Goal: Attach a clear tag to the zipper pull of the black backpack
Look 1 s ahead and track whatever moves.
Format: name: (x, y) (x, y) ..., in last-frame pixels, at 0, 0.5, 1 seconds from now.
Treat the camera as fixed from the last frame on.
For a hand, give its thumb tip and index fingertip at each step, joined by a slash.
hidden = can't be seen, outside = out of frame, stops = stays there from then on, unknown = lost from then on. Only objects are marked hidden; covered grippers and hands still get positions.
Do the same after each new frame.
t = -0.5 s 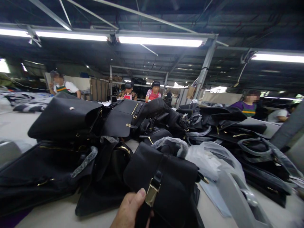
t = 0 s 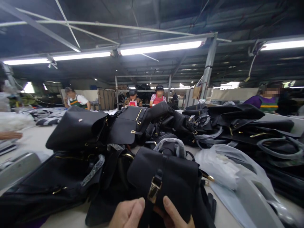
left hand: (146, 193)/outside (163, 198)/(150, 193) (162, 193)/(152, 189)

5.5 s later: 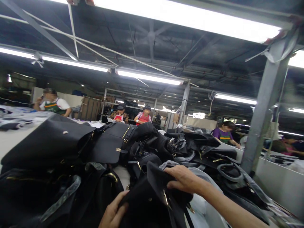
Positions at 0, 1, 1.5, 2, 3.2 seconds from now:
black backpack with gold buckle: (150, 201) (158, 197) (160, 223) (160, 225) (171, 216)
right hand: (171, 188)/(163, 179) (164, 215)/(166, 216) unknown

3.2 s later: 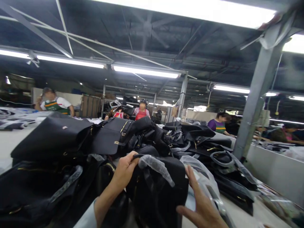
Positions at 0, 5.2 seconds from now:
black backpack with gold buckle: (159, 192) (152, 179)
left hand: (139, 157)/(141, 163) (134, 180)/(138, 181)

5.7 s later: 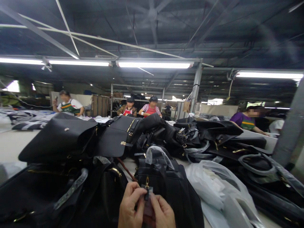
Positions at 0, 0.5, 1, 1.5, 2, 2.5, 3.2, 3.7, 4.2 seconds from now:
clear plastic tag: (148, 199) (147, 198) (147, 200) (147, 201) (146, 200) (144, 200) (142, 196) (143, 197) (144, 199)
left hand: (143, 197)/(148, 195) (143, 197)/(147, 198) (149, 196)/(150, 202) (148, 191)/(149, 201) (147, 191)/(149, 197) (148, 192)/(149, 200) (147, 192)/(145, 196) (148, 191)/(146, 197) (148, 194)/(148, 200)
right hand: (151, 194)/(147, 201) (147, 192)/(145, 195) (148, 194)/(148, 199) (152, 193)/(148, 199) (150, 194)/(148, 196) (151, 203)/(142, 195) (150, 188)/(140, 183) (150, 188)/(147, 195) (149, 190)/(146, 194)

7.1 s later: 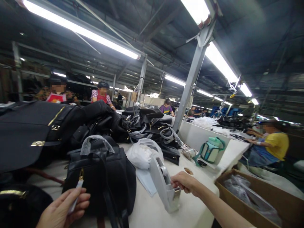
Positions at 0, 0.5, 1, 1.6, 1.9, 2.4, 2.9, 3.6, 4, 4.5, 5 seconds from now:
clear plastic tag: (76, 195) (80, 193) (75, 199) (76, 201) (76, 205) (74, 208) (69, 212) (69, 211) (65, 220) (83, 205) (76, 224)
piece of clear tape: hidden (184, 203) (97, 205) (82, 192) (85, 194) (84, 194) (84, 195) hidden hidden hidden hidden
left hand: (82, 192)/(81, 190) (83, 191)/(85, 188) (84, 188)/(85, 198) (80, 192)/(86, 202) (77, 193)/(87, 201) (80, 190)/(84, 202) (80, 194)/(78, 206) (79, 193)/(78, 206) (76, 196)/(75, 212) (59, 201)/(85, 220) (67, 215)/(69, 217)
right hand: (168, 178)/(174, 185) (184, 199)/(189, 203) (100, 209)/(108, 213) (84, 189)/(87, 196) (87, 192)/(89, 198) (86, 192)/(89, 194) (89, 198)/(92, 192) (88, 199)/(94, 204) (79, 198)/(80, 205) (84, 198)/(78, 205) (82, 207)/(75, 209)

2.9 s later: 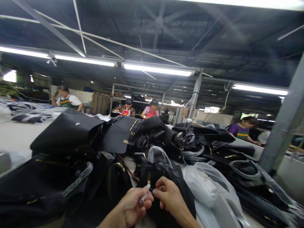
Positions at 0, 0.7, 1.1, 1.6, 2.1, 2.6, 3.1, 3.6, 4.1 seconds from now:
clear plastic tag: (144, 194) (144, 194) (141, 198) (151, 196) (150, 206) (146, 206) (143, 198) (143, 198) (147, 202)
left hand: (149, 185)/(150, 193) (149, 184)/(149, 194) (147, 186)/(148, 196) (136, 183)/(152, 210) (144, 195)/(144, 199) (147, 197)/(147, 203) (144, 201)/(146, 199) (145, 199)/(148, 201) (149, 200)/(142, 200)
right hand: (154, 193)/(156, 190) (156, 192)/(159, 201) (149, 189)/(149, 194) (152, 190)/(148, 193) (153, 196)/(148, 195) (150, 194)/(148, 199) (154, 193)/(145, 193) (147, 192)/(148, 193) (149, 193)/(150, 199)

